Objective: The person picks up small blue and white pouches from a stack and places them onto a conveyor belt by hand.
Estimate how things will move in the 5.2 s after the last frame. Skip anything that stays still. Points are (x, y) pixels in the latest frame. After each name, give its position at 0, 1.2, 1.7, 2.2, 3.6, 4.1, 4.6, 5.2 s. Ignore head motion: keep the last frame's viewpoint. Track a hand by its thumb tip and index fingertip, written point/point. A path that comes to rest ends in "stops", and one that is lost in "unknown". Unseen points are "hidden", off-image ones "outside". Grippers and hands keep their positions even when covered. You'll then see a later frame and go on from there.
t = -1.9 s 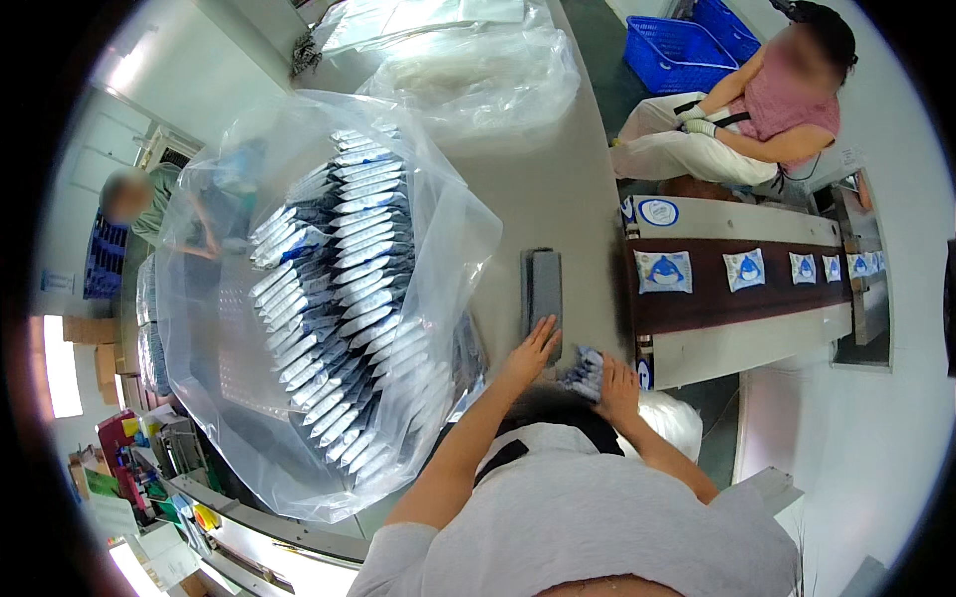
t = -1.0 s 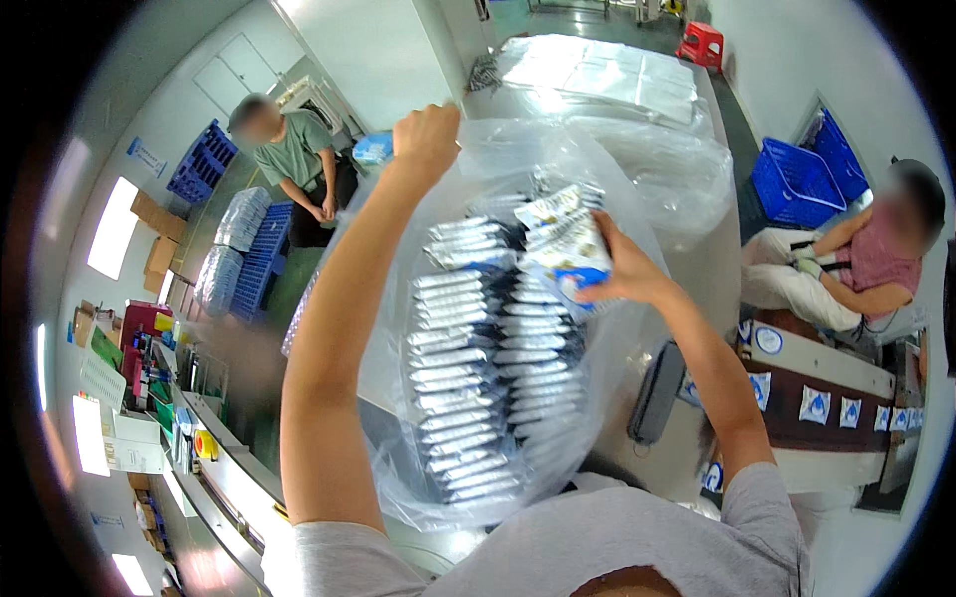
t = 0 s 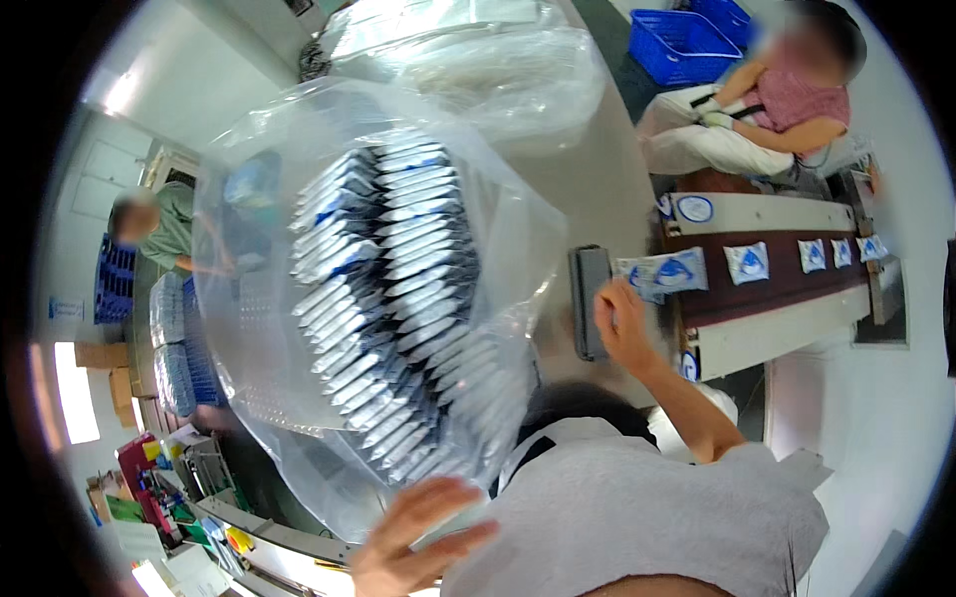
bunch of blue and white pouches: (657, 275) (672, 273) (631, 331) (649, 352) (506, 419) stops
left hand: (474, 524)/(487, 496) (588, 379)/(600, 350) (596, 376)/(604, 350) (547, 411)/(510, 378) (603, 364)/(605, 334) (597, 369)/(594, 334) (644, 433)/(653, 405) (460, 371)/(441, 337)
right hand: (600, 309)/(602, 305) (699, 275)/(690, 256) (641, 349)/(655, 302) (654, 376)/(646, 321) (630, 336)/(632, 334) (629, 386)/(639, 379) stops

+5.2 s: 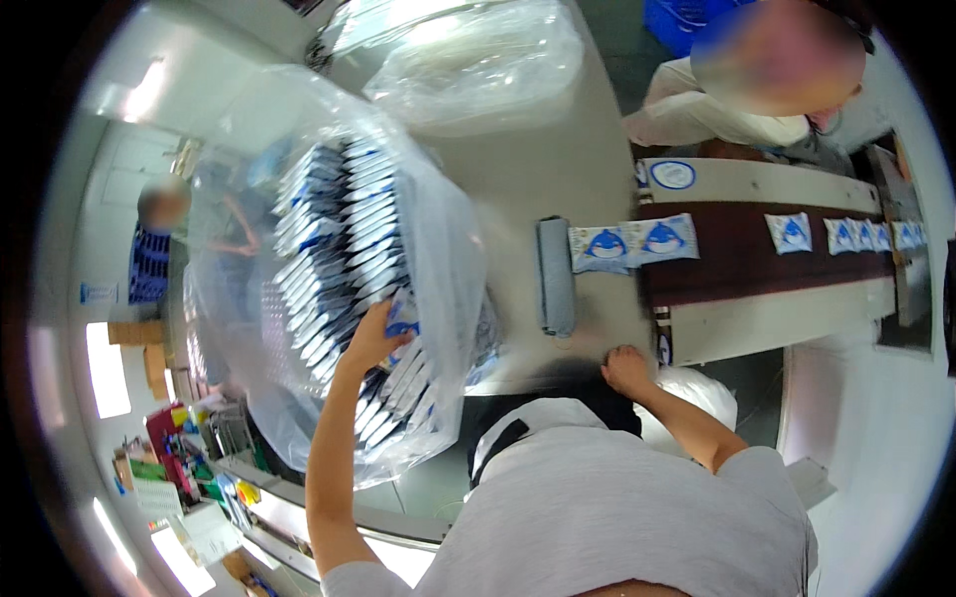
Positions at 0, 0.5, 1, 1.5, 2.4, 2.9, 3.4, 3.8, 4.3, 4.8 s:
bunch of blue and white pouches: (603, 248) (603, 248) (610, 244) (600, 340) (368, 345) hidden hidden hidden hidden hidden
bunch of blue and white pouches: hidden hidden hidden hidden (615, 249) (615, 249) (615, 249) (649, 239) (609, 316) (508, 233)
left hand: (410, 335)/(394, 303) (414, 375)/(408, 341) (420, 372)/(409, 339) (434, 372)/(412, 337) (368, 307)/(353, 291) (397, 305)/(383, 289) (392, 309)/(380, 292) (392, 314)/(379, 295) (400, 309)/(384, 292) (418, 327)/(386, 297)
right hand: (606, 367)/(617, 358) (674, 253)/(665, 244) (617, 251)/(612, 224) (621, 353)/(629, 314) (408, 323)/(395, 290) (599, 357)/(607, 352) (775, 224)/(765, 210) (683, 239)/(673, 221) (628, 330)/(629, 290) (512, 316)/(516, 217)

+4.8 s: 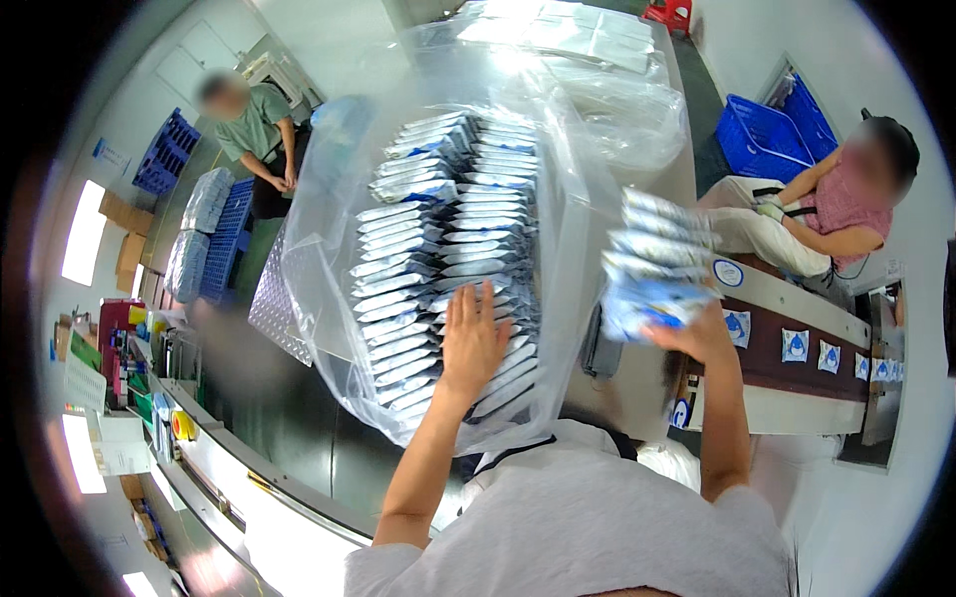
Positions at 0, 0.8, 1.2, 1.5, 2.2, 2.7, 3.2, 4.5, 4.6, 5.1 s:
bunch of blue and white pouches: (657, 269) (492, 272) hidden hidden hidden hidden hidden hidden hidden hidden
bunch of blue and white pouches: hidden hidden (662, 316) (662, 316) (662, 316) (662, 316) (654, 325) (465, 205) (500, 209) hidden
left hand: (506, 322)/(489, 283) (486, 244)/(471, 222) (478, 244)/(467, 222) (473, 242)/(464, 219) (469, 260)/(455, 229) (473, 264)/(461, 232) (480, 263)/(466, 230) (470, 214)/(456, 192) (492, 187)/(479, 163) (491, 200)/(478, 173)
right hand: (638, 334)/(660, 259) (636, 300)/(637, 298) (620, 407)/(631, 406) (618, 406)/(629, 406) (637, 392)/(632, 390) (776, 346)/(773, 328) (657, 335)/(654, 312) (467, 212)/(471, 175) (487, 210)/(483, 178) (628, 398)/(637, 401)

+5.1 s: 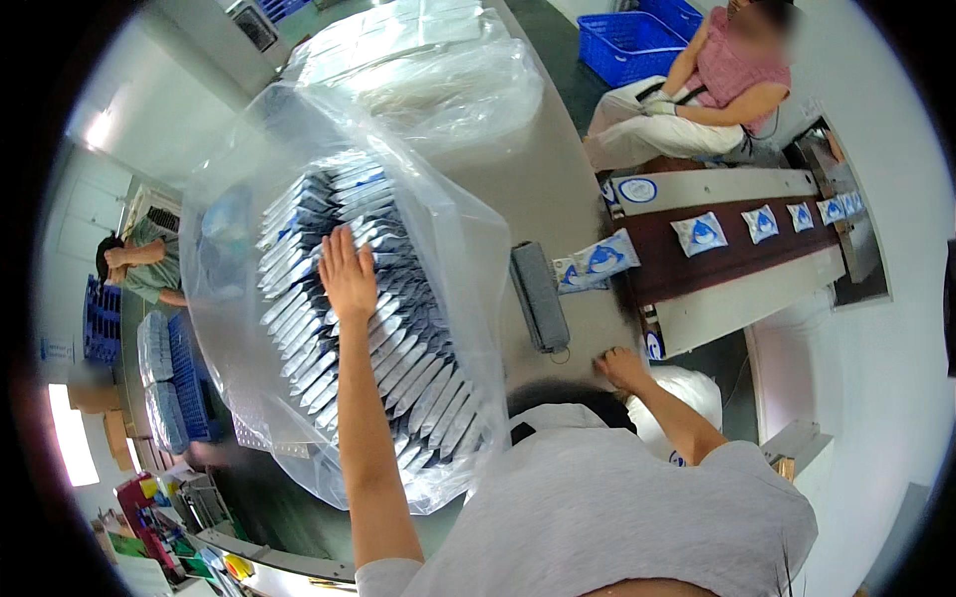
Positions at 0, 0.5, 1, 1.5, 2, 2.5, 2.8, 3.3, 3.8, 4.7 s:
bunch of blue and white pouches: (589, 267) (589, 267) (589, 267) (589, 267) (590, 292) (606, 347) (506, 194) (354, 206) hidden hidden
left hand: (365, 246)/(343, 226) (356, 251)/(338, 230) (352, 257)/(335, 232) (354, 257)/(337, 234) (359, 255)/(340, 233) (370, 249)/(345, 230) (378, 244)/(352, 228) (334, 228)/(313, 212) (360, 201)/(339, 185) (351, 211)/(333, 191)
right hand: (596, 355)/(606, 353) (586, 369)/(603, 362) (592, 365)/(596, 360) (704, 243)/(698, 225) (595, 307)/(580, 282) (602, 356)/(622, 312) (521, 257)/(502, 182) (342, 232)/(330, 185) (569, 234)/(573, 234) (583, 366)/(598, 358)

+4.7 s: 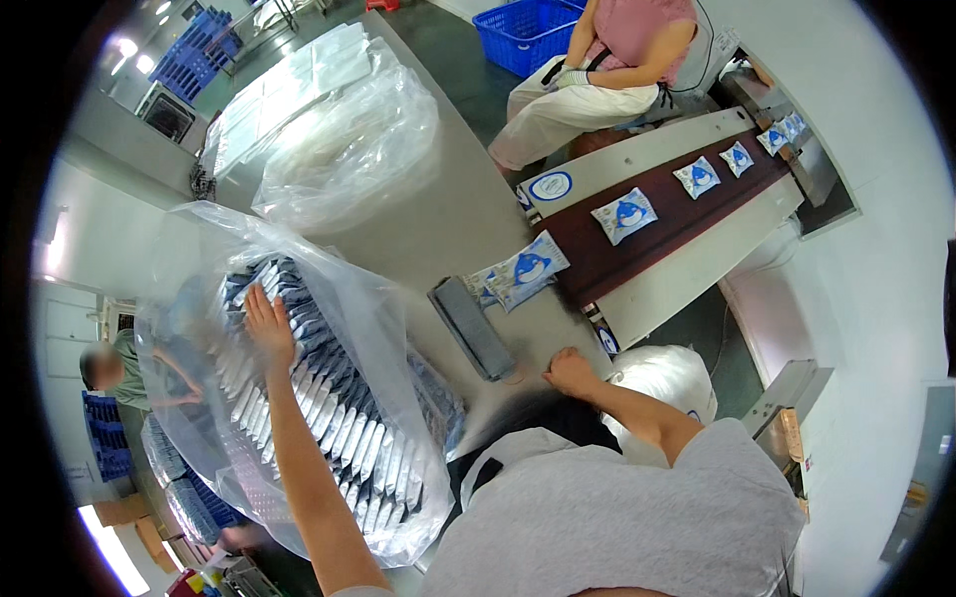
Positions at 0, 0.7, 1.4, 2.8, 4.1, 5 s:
large clear plastic bag of pouches: (299, 385) (299, 385) (299, 385) (299, 385) (238, 414) (329, 367)
bunch of blue and white pouches: (508, 278) (508, 278) (520, 326) (348, 320) (269, 257) (263, 235)
left hand: (277, 300)/(257, 284) (276, 306)/(255, 289) (281, 304)/(258, 290) (293, 288)/(271, 277) (131, 263)/(136, 250) (403, 502)/(412, 494)
right hand: (546, 376)/(559, 363) (654, 203)/(635, 189) (551, 338)/(527, 299) (349, 369)/(306, 308) (274, 252)/(252, 239) (448, 416)/(453, 416)

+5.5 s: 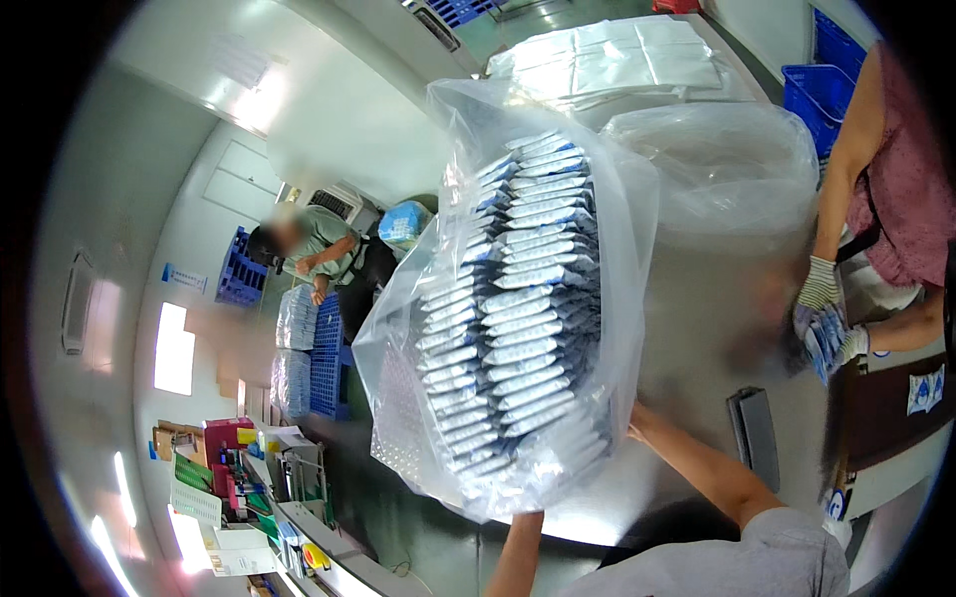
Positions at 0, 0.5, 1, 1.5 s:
large clear plastic bag of pouches: (511, 306) (466, 285) (504, 444) (504, 444)
left hand: (495, 443)/(511, 427) (420, 396)/(457, 371) (435, 577)/(463, 552) outside
right hand: (593, 385)/(589, 395) (553, 336)/(553, 340) (675, 488)/(665, 484) (739, 592)/(738, 582)

